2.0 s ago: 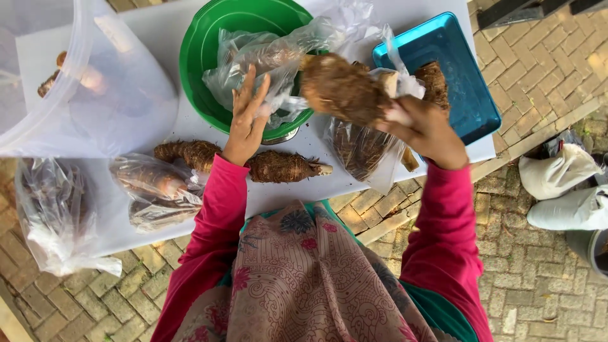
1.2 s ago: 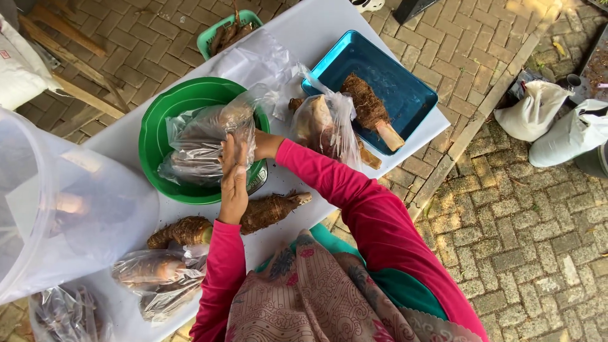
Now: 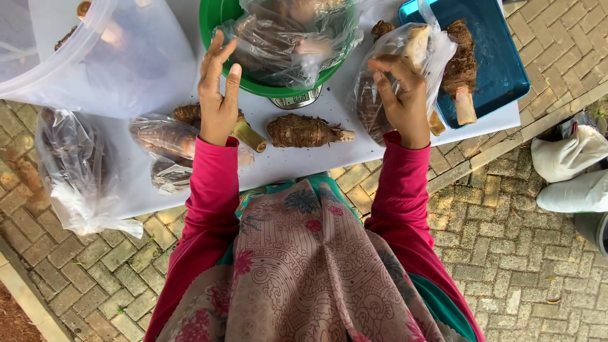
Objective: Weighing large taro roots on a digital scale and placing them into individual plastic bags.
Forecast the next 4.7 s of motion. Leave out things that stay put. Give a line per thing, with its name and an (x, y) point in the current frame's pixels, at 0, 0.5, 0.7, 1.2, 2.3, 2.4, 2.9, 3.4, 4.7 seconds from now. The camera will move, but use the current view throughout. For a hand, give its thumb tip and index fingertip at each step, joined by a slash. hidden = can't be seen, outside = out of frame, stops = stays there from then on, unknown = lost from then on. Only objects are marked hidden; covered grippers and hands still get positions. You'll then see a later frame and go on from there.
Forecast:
brown taro root with pinkish end: (302, 9) (302, 9) (302, 9) (302, 9) (302, 9) (304, 22) hidden hidden (298, 23)
clear plastic bag of taro roots: (290, 40) (290, 40) (290, 40) (290, 40) (290, 49) (287, 50) (255, 56) (269, 57) (275, 56)
left hand: (237, 67)/(234, 42) (237, 68)/(233, 44) (236, 69)/(231, 45) (232, 71)/(227, 48) (317, 107)/(291, 68) (313, 98)/(293, 72) (283, 79)/(283, 70) (248, 96)/(248, 86) (213, 99)/(212, 90)
right hand: (377, 74)/(372, 63) (383, 79)/(377, 70) (383, 79)/(377, 71) (379, 80)/(374, 72) (362, 29)/outside (362, 17)/(362, 16) (290, 91)/(290, 72) (311, 76)/(305, 62) (461, 33)/(443, 21)

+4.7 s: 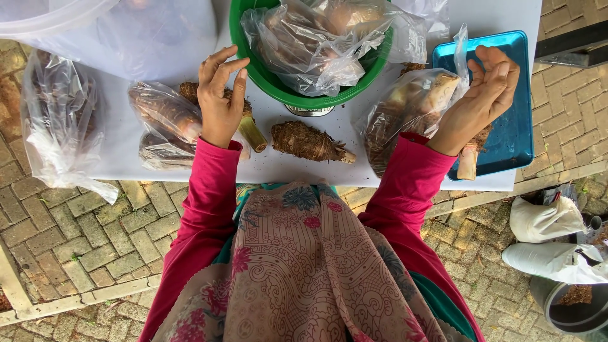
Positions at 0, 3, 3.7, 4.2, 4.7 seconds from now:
taro root with white stalk: (474, 144) (474, 144) (537, 107) (538, 100) (405, 50)
left hand: (244, 72)/(245, 63) (289, 106)/(279, 84) (302, 106)/(295, 83) (325, 155)/(332, 131) (321, 157)/(332, 125)
right hand: (505, 70)/(489, 54) (522, 41)/(531, 31) (504, 108)/(522, 113) (527, 100)/(543, 86) unknown

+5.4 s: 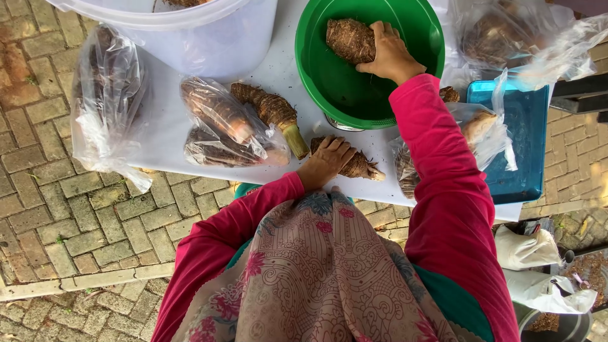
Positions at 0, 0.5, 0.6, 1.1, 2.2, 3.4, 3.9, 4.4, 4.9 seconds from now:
short taro root with pointed tip: (347, 161) (347, 161) (347, 161) (345, 164) (351, 165) (390, 134) (344, 172) (347, 167) (347, 167)
curved taro root with green stalk: (275, 110) (275, 110) (275, 110) (275, 110) (275, 110) (270, 103) (271, 120) (380, 90) (373, 85)
left hand: (341, 163)/(355, 147) (341, 162)/(354, 146) (340, 162)/(354, 146) (336, 183)/(352, 151) (276, 98)/(284, 90) (273, 128)/(289, 102) (274, 141)/(293, 104) (359, 106)/(407, 73) (358, 101)/(387, 79)
right hand: (358, 70)/(372, 26) (360, 72)/(383, 13) (364, 69)/(388, 14) (349, 184)/(355, 160) (358, 180)/(364, 155) (386, 163)/(393, 120) (341, 191)/(351, 162) (339, 184)/(357, 150) (337, 183)/(357, 150)

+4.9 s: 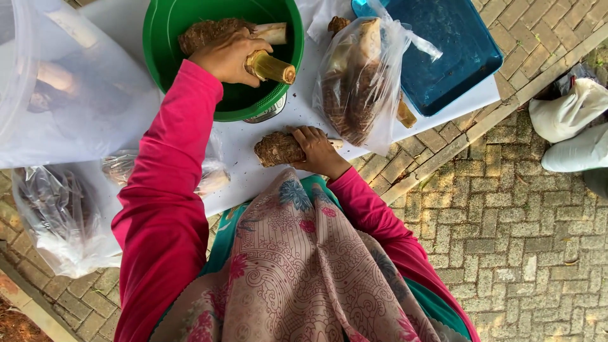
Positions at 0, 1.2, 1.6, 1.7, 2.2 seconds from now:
curved taro root with green stalk: (258, 64) (259, 65) (252, 70) stops
left hand: (256, 85)/(269, 50) (258, 71)/(250, 34) (227, 47)/(229, 30) (224, 46)/(227, 30) (247, 96)/(247, 70)

